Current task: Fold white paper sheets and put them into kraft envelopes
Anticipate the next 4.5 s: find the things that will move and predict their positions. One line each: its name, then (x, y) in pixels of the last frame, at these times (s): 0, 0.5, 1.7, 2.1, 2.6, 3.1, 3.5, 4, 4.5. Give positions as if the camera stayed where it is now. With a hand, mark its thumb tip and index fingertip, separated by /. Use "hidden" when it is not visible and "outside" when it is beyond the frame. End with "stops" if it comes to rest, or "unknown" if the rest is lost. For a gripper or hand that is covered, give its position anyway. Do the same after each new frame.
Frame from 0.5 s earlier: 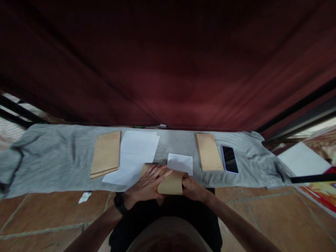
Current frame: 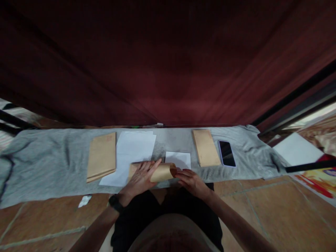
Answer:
kraft envelope: (152, 172) (153, 171) (146, 175) (146, 176) (155, 175) (159, 175) (160, 173) (170, 155) (172, 156)
folded white paper: (178, 161) (178, 160) (185, 167) (183, 174) (180, 172) (181, 168) (183, 166) hidden hidden
left hand: (156, 179)/(160, 159) (157, 179)/(159, 159) (153, 181)/(153, 162) (153, 181)/(153, 162) (160, 182)/(163, 162) (164, 182)/(169, 163) (164, 180)/(170, 162) (165, 165)/(154, 153) (175, 171)/(172, 164)
right hand: (180, 181)/(174, 176) (186, 168)/(186, 161) (198, 168)/(195, 168) (195, 172)/(190, 172) (183, 172)/(182, 178) (178, 173)/(177, 177) (181, 172)/(183, 165) (184, 165)/(185, 165) (182, 171)/(183, 168)

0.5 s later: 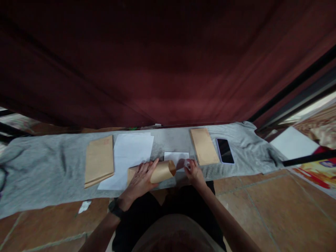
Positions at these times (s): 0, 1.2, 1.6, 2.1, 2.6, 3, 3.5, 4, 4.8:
kraft envelope: (152, 173) (145, 177) (145, 178) (154, 176) (158, 176) (159, 174) (168, 155) (170, 156) (173, 156)
folded white paper: (177, 160) (184, 166) (181, 174) (179, 172) (179, 168) (180, 165) hidden hidden hidden
left hand: (157, 181)/(158, 160) (152, 183)/(151, 163) (152, 183)/(151, 164) (160, 183)/(161, 163) (163, 183)/(167, 164) (163, 181)/(168, 162) (164, 166)/(152, 154) (174, 171)/(171, 165) unknown
right hand: (185, 167)/(185, 161) (197, 167)/(194, 167) (194, 171)/(189, 172) (182, 172)/(181, 178) (177, 173)/(177, 178) (180, 172)/(182, 165) (183, 165)/(184, 165) (181, 171)/(182, 168) (181, 169)/(181, 171)

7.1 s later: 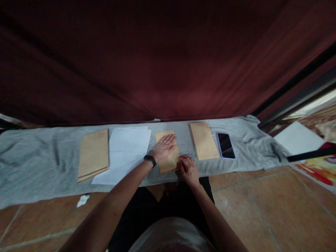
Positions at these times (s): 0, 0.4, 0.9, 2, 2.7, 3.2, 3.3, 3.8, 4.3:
left hand: (175, 147)/(176, 138) (177, 158)/(179, 148) (174, 175)/(177, 165) (166, 178)/(172, 171) (167, 179)/(172, 172) (169, 176)/(174, 169) (170, 176)/(175, 169) (172, 168)/(174, 159) (174, 157)/(177, 149)
right hand: (182, 164)/(178, 158) (182, 165)/(178, 160) (184, 162)/(180, 159) (163, 151)/(157, 144) (168, 165)/(162, 157) (175, 173)/(170, 164) (175, 174)/(170, 165) (175, 174)/(171, 168) (175, 174)/(170, 168)

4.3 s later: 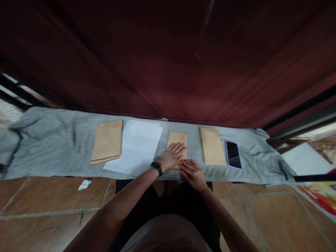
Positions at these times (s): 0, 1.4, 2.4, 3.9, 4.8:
left hand: (182, 156)/(186, 149) (173, 168)/(178, 162) (172, 168)/(178, 162) (169, 170)/(176, 165) (176, 182)/(179, 168)
right hand: (182, 173)/(178, 166) (182, 172)/(178, 165) (181, 179)/(179, 167) (179, 175)/(175, 169) (182, 180)/(179, 170)

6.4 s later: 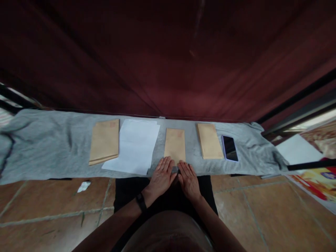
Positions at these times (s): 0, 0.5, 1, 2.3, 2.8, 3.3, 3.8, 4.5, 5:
left hand: (175, 175)/(174, 161) (180, 155)/(182, 146) (183, 140)/(185, 132) (183, 139)/(184, 132) (183, 145)/(185, 138) (182, 155)/(186, 147) (179, 171)/(181, 158) (172, 175)/(172, 159) (169, 174)/(173, 159)

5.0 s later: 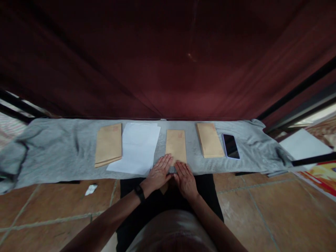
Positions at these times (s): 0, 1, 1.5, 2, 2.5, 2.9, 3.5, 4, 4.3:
left hand: (171, 173)/(174, 159) (170, 176)/(174, 163) (170, 175)/(175, 162) (171, 176)/(175, 162) (172, 177)/(176, 165) (172, 176)/(176, 165) (170, 176)/(175, 166) (177, 160)/(177, 150) (177, 156)/(173, 145)
right hand: (175, 176)/(174, 164) (171, 177)/(173, 163) (180, 174)/(181, 162) (178, 155)/(174, 147) (173, 150)/(170, 142) (172, 160)/(167, 153) (172, 170)/(171, 158) (174, 175)/(174, 163) (174, 174)/(174, 161)

